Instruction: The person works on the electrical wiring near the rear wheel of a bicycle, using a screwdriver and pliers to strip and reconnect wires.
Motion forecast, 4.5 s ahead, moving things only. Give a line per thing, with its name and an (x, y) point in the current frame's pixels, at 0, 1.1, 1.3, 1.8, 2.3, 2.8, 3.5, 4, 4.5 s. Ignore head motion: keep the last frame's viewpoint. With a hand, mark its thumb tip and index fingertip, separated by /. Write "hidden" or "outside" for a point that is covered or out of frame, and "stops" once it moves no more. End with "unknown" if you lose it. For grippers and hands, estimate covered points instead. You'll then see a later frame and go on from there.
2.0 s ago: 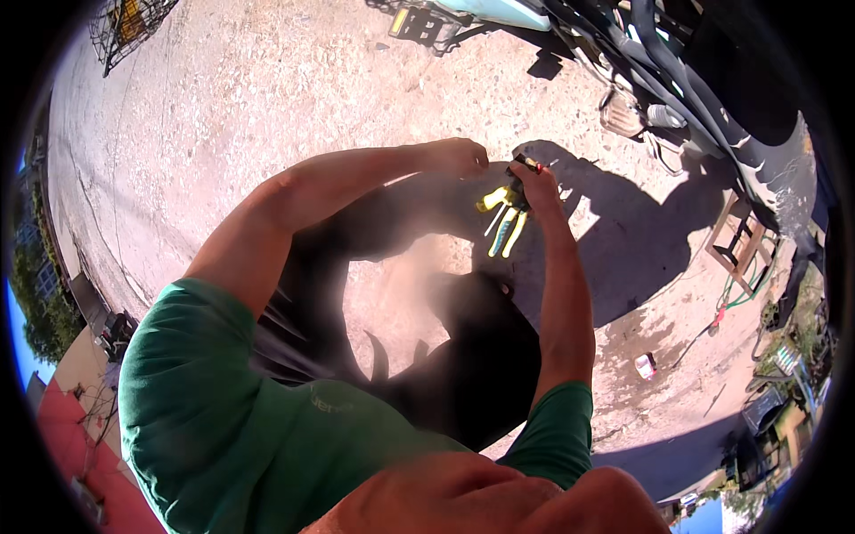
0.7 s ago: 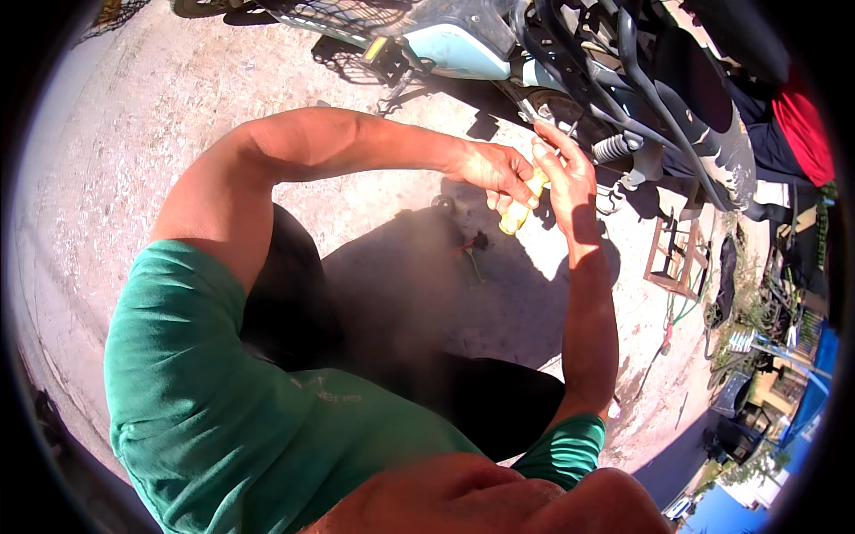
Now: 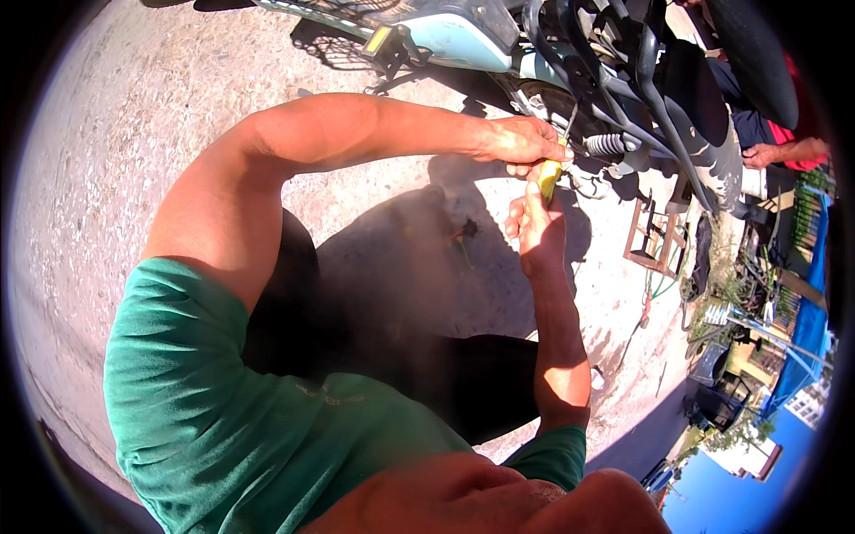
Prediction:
left hand: (571, 159)/(548, 168) (571, 149)/(559, 160) (570, 142)/(566, 157) (570, 155)/(562, 160) (573, 162)/(568, 164) (573, 162)/(560, 168) stops
right hand: (532, 184)/(518, 187) (522, 173)/(518, 172) (529, 172)/(520, 166) (533, 171)/(524, 171) (542, 179)/(526, 181) (545, 185)/(531, 183) (550, 191)/(535, 192) stops

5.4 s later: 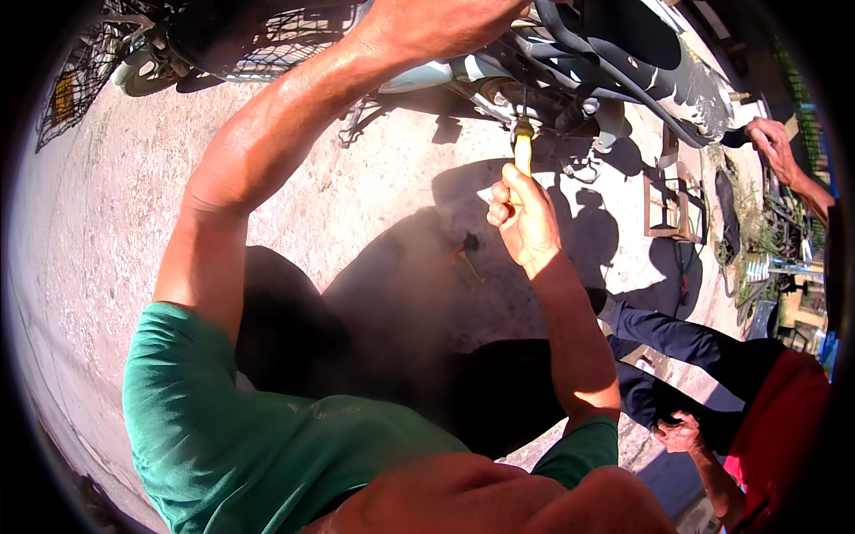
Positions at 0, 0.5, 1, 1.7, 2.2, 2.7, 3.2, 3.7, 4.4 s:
right hand: (516, 168)/(511, 179) (541, 161)/(518, 172) (537, 157)/(521, 163) (536, 151)/(516, 159) (533, 154)/(510, 157) (526, 148)/(510, 153) (527, 149)/(514, 153) stops

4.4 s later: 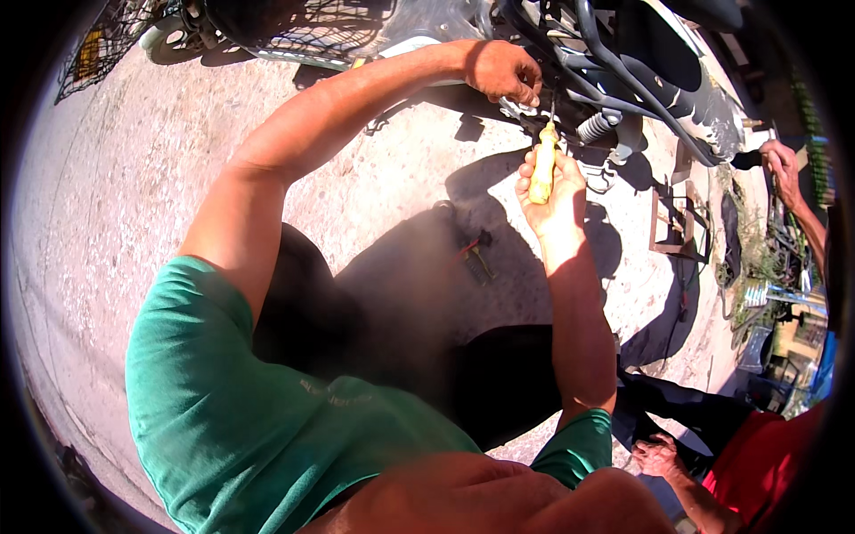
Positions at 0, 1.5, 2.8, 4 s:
yellow-handled screwdriver: (546, 152) (543, 162) (524, 157) (467, 135)
left hand: (537, 104)/(531, 97) (559, 138)/(540, 149) (544, 141)/(536, 145) (483, 131)/(479, 134)
right hand: (554, 149)/(542, 151) (552, 147)/(537, 147) (535, 147)/(516, 157) (561, 75)/(549, 75)

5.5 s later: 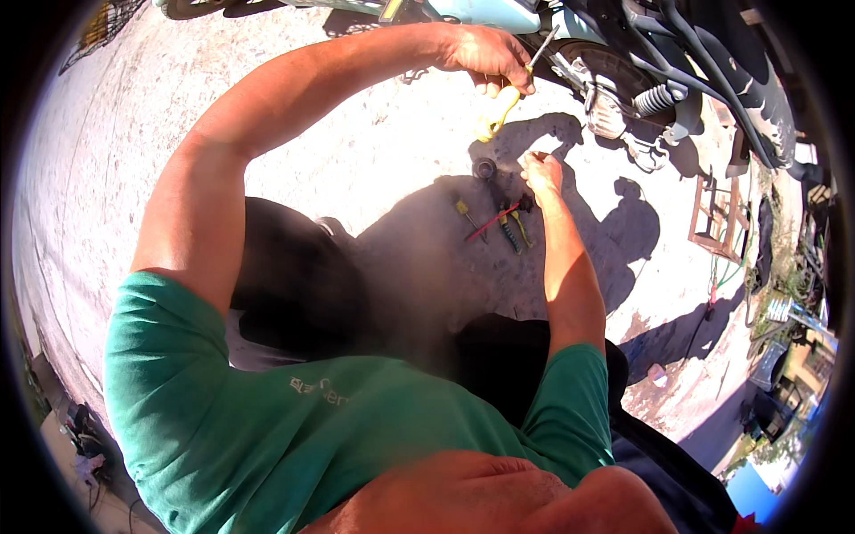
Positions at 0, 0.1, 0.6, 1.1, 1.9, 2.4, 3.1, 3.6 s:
yellow-handled screwdriver: (508, 99) (510, 102) (570, 109) (568, 103) (577, 102) (576, 93) (582, 81) (587, 89)
left hand: (533, 92)/(522, 93) (537, 91)/(525, 92) (596, 99)/(572, 97) (598, 93)/(574, 95) (612, 91)/(579, 95) (603, 72)/(582, 87) (583, 32)/(603, 9) (587, 34)/(594, 29)
right hand: (525, 152)/(527, 153) (526, 137)/(518, 142) (581, 110)/(537, 112) (579, 104)/(543, 105) (588, 97)/(553, 110) (593, 97)/(563, 96) (591, 91)/(556, 93) (603, 90)/(571, 78)

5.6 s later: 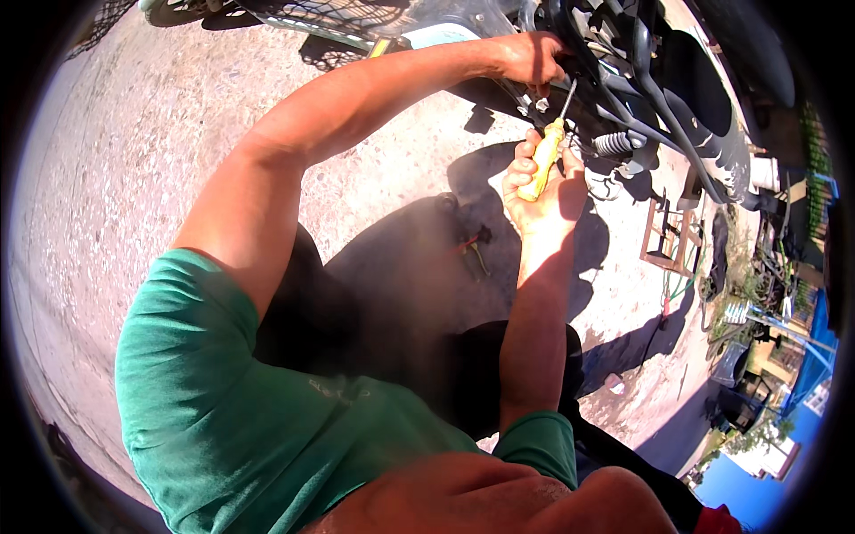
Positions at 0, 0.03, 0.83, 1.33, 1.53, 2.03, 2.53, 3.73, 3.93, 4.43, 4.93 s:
left hand: (555, 85)/(569, 60) (556, 84)/(571, 58) (553, 94)/(557, 85) (566, 85)/(567, 76) (557, 86)/(556, 78) (556, 76)/(566, 53) stops

